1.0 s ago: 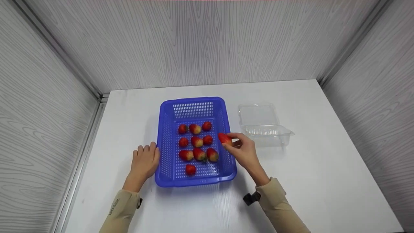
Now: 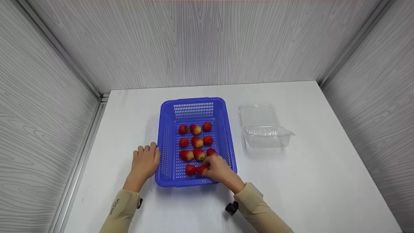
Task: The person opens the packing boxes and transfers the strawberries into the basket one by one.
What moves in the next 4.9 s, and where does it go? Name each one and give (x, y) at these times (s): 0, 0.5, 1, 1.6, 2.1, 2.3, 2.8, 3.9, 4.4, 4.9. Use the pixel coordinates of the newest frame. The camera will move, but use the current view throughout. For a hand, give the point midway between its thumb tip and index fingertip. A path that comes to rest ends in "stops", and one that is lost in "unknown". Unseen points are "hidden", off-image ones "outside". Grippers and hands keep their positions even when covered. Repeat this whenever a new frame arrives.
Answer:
clear plastic clamshell box: (264, 127) (264, 127) (264, 127) (264, 127) (264, 127) (264, 127) (264, 127) (264, 127) (261, 148) (252, 132)
left hand: (154, 147) (154, 147) (154, 147) (154, 147) (156, 146) (156, 146) (157, 155) stops
right hand: (202, 167) (198, 167) (199, 165) (199, 158) (219, 140) (226, 142) (226, 156) (257, 150) (253, 162) (245, 144)

